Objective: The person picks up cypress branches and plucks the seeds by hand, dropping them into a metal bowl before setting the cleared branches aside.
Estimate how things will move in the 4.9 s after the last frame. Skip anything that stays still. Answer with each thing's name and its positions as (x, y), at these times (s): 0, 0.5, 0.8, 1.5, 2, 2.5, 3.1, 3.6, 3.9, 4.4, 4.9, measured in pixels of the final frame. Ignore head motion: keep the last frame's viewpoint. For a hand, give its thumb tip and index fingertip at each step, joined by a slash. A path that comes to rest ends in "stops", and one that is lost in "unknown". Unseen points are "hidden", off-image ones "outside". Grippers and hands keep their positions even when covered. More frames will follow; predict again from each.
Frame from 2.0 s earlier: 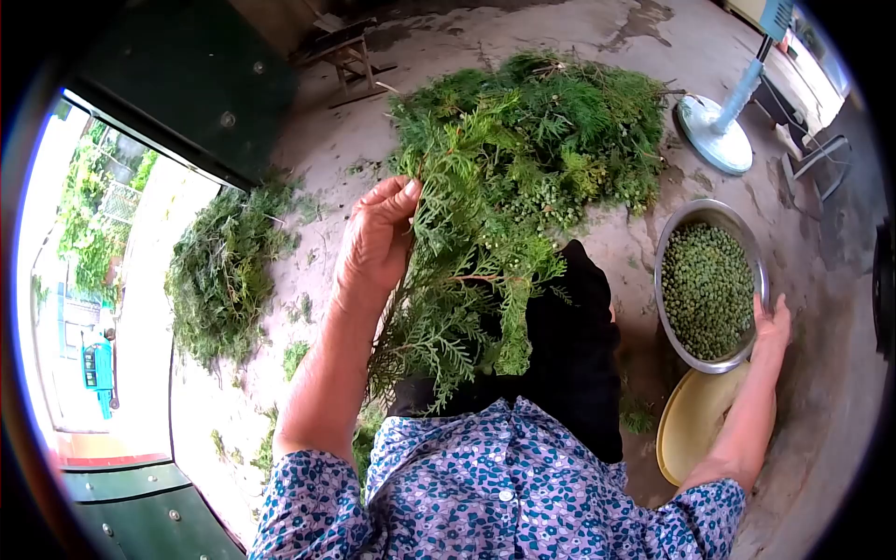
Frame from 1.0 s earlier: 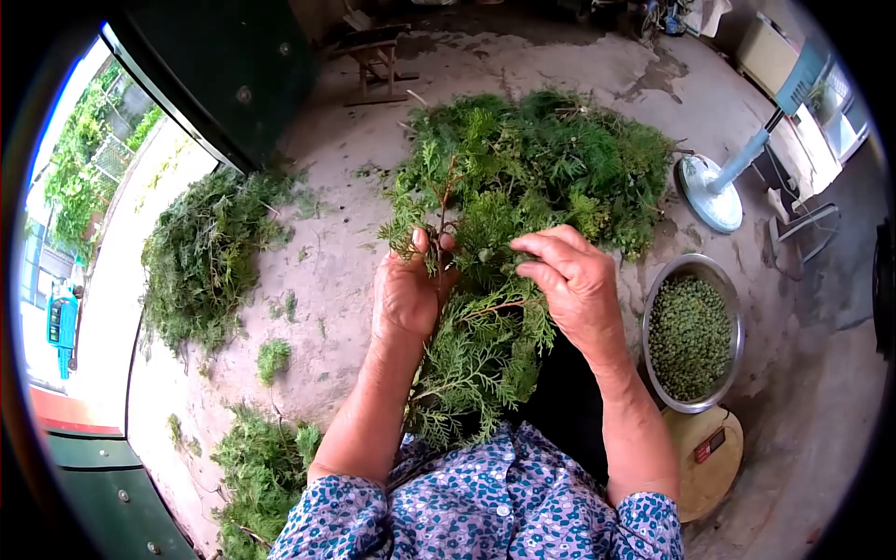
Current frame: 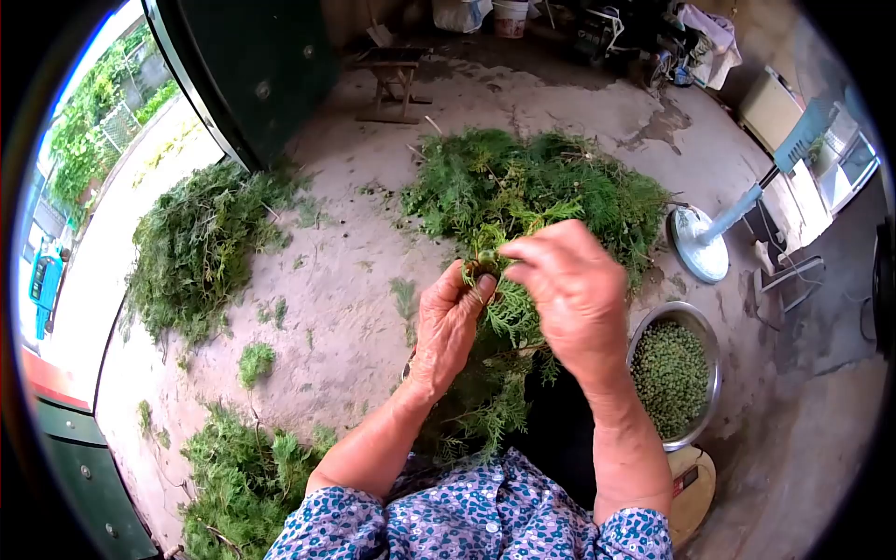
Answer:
cypress branch with green seeds: (497, 315) (486, 313) (467, 313) (469, 320) (476, 325) (469, 325) (479, 327) (483, 329) (488, 333) (505, 338) (421, 319)
left hand: (493, 276)/(495, 276) (445, 264)/(447, 263) (402, 254)/(406, 259) (419, 263)/(430, 268) (423, 268)/(426, 270) (411, 264)/(418, 269) (475, 297)/(469, 272) (473, 289)/(475, 284) (479, 295)/(481, 288) (498, 299)/(499, 294) (390, 260)/(399, 264)
right hand: (517, 265)/(513, 245) (613, 217)/(606, 204) (544, 272)/(536, 267) (510, 283)/(507, 280) (561, 257)/(554, 273) (509, 311)/(511, 281) (528, 307)/(522, 276) (525, 310)/(524, 272) (532, 306)/(525, 282) (553, 307)/(554, 289) (678, 343)/(678, 339)

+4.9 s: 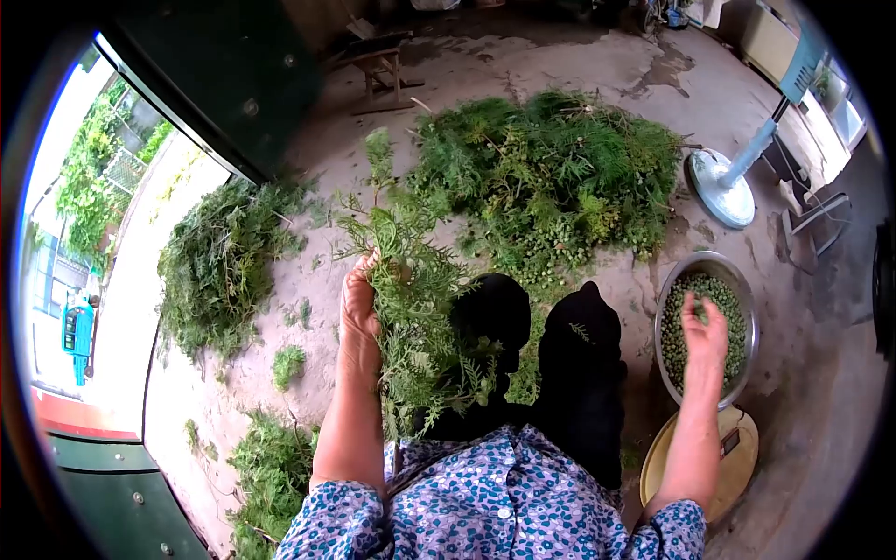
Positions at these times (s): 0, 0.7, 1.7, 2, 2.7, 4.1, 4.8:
cypress branch with green seeds: (413, 301) (419, 291) (421, 336) (480, 339) (470, 327) (457, 344) (458, 338)
left hand: (373, 247)/(383, 250) (383, 247)/(388, 247) (430, 243)/(407, 245) (479, 309)/(468, 284) (486, 349)/(488, 353) (415, 327)/(423, 339) (482, 372)/(483, 362)
right hand: (705, 297)/(704, 292) (773, 340)/(774, 337) (495, 373)/(496, 351) (506, 363)/(507, 342) (531, 335)/(523, 328) (490, 365)/(492, 353) (517, 322)/(512, 320)

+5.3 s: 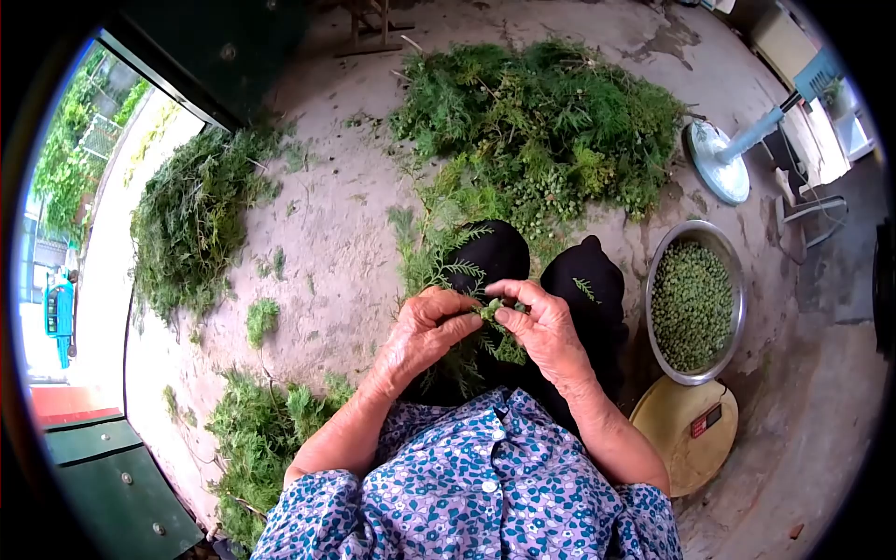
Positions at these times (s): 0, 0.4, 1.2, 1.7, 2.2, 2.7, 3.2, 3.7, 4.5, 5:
cypress branch with green seeds: (448, 287) (445, 285) (426, 302) (269, 270) (258, 275) (266, 237) (321, 256) (324, 263) (313, 271) (374, 268)
left hand: (475, 322)/(475, 312) (480, 326)/(480, 316) (428, 301)/(430, 295) (207, 263)/(219, 266) (156, 245)/(178, 242) (153, 239)/(178, 234) (249, 280)/(246, 262) (326, 252)/(340, 275) (296, 257)/(291, 247) (370, 272)/(363, 261)
right hand: (497, 312)/(493, 295) (515, 293)/(505, 298) (666, 264)/(665, 254) (739, 280)/(742, 270) (731, 275)/(740, 266) (393, 260)/(373, 289) (361, 265)/(368, 271) (352, 293)/(350, 277) (395, 279)/(390, 275) (399, 299)/(397, 285)

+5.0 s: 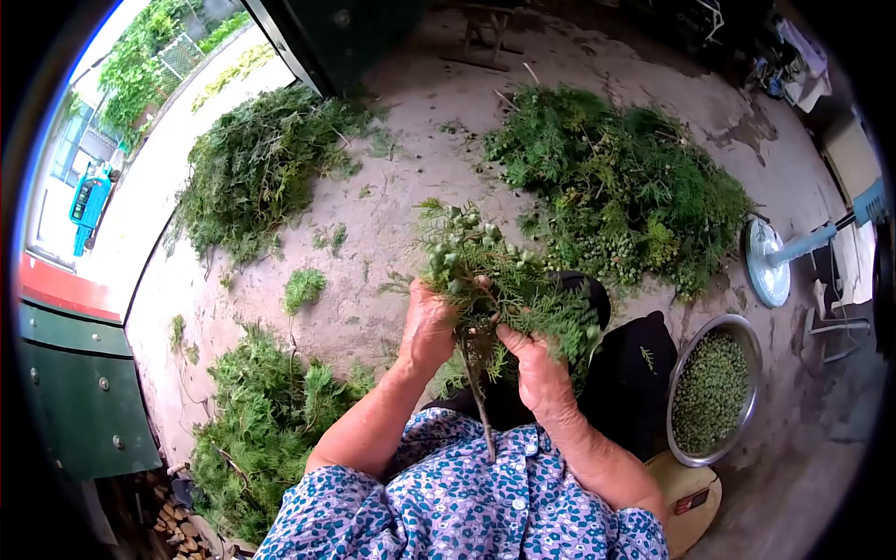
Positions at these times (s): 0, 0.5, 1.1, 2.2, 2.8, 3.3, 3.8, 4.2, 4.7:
cypress branch with green seeds: (483, 287) (490, 292) (475, 263) (546, 254) (555, 275) (538, 269) (541, 272) (541, 270) (511, 260)
left hand: (478, 289)/(474, 277) (486, 291)/(475, 271) (464, 261)/(451, 236) (517, 228)/(515, 203) (539, 254)/(534, 229) (500, 237)/(507, 227) (504, 242)/(514, 233) (511, 242)/(503, 233) (478, 240)/(484, 236)
right hand: (500, 323)/(499, 309) (501, 338)/(505, 319) (592, 304)/(585, 295) (694, 274)/(694, 268) (602, 310)/(602, 300) (580, 317)/(569, 296) (567, 316)/(557, 296) (573, 317)/(572, 308) (614, 353)/(599, 341)

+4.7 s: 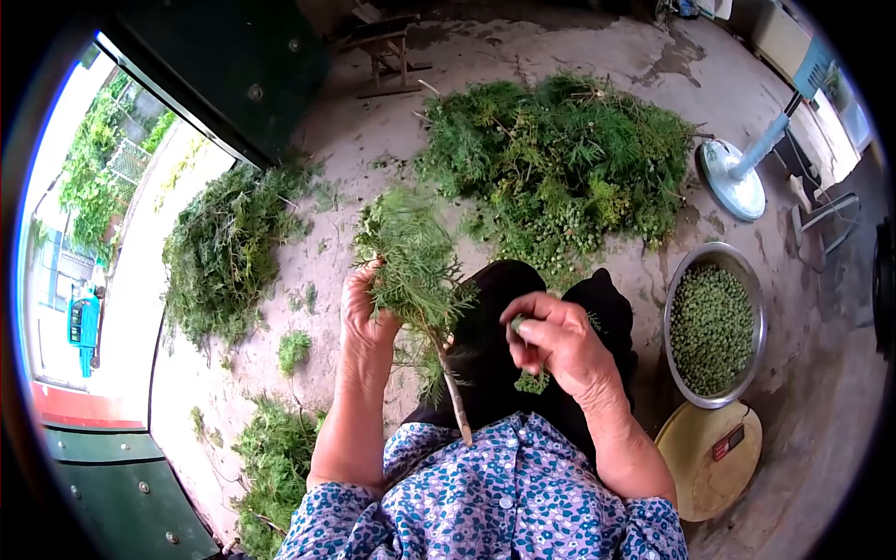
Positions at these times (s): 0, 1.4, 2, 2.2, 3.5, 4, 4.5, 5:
cypress branch with green seeds: (413, 273) (438, 294) (456, 288) (462, 289) (505, 300) (503, 300) (507, 298) (495, 304)
left hand: (377, 266)/(382, 260) (427, 259)/(420, 254) (511, 307)/(491, 290) (514, 309)/(490, 294) (553, 327)/(535, 290) (534, 322)/(528, 286) (547, 322)/(535, 284) (514, 328)/(507, 288)
right hand: (523, 329)/(508, 322) (594, 277)/(573, 282) (496, 299)/(504, 280) (507, 294)/(514, 279) (554, 315)/(563, 299) (570, 303)/(565, 305) (557, 310)/(556, 311) (560, 317)/(556, 317)

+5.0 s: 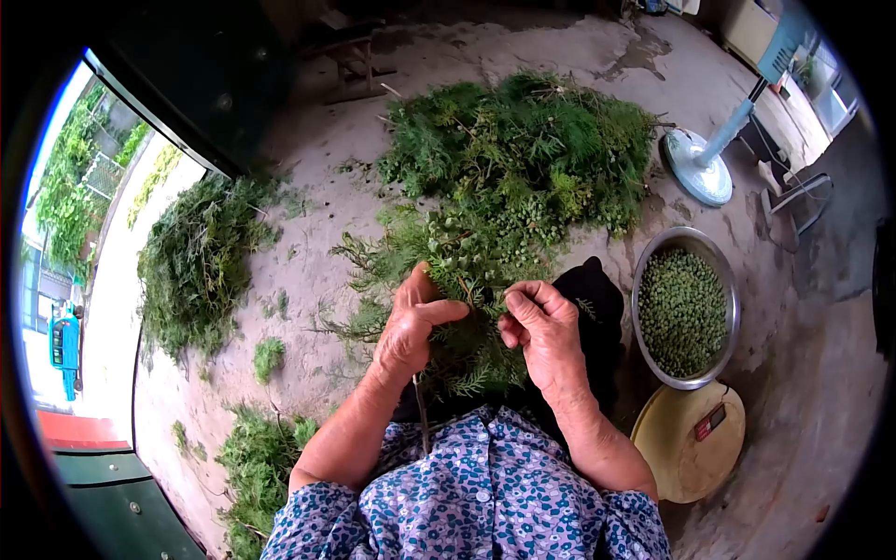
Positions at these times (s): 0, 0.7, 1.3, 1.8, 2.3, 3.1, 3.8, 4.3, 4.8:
cypress branch with green seeds: (448, 287) (390, 299) (494, 208) (562, 170) (543, 143) (522, 126) (519, 129) (510, 114) (519, 117)
left hand: (468, 309)/(460, 272) (402, 313)/(383, 269) (474, 193)/(464, 167) (561, 170)/(557, 157) (547, 143)/(547, 141) (528, 126)/(524, 120) (522, 129)/(519, 121) (514, 117)/(511, 105) (521, 114)/(517, 104)
right hand: (512, 296)/(509, 296) (440, 298)/(438, 305) (733, 275)/(719, 277) (733, 322)/(736, 321) (575, 132)/(577, 120) (570, 100)/(571, 97) (562, 106)/(558, 115) (534, 100)/(535, 104) (543, 113)/(542, 112)

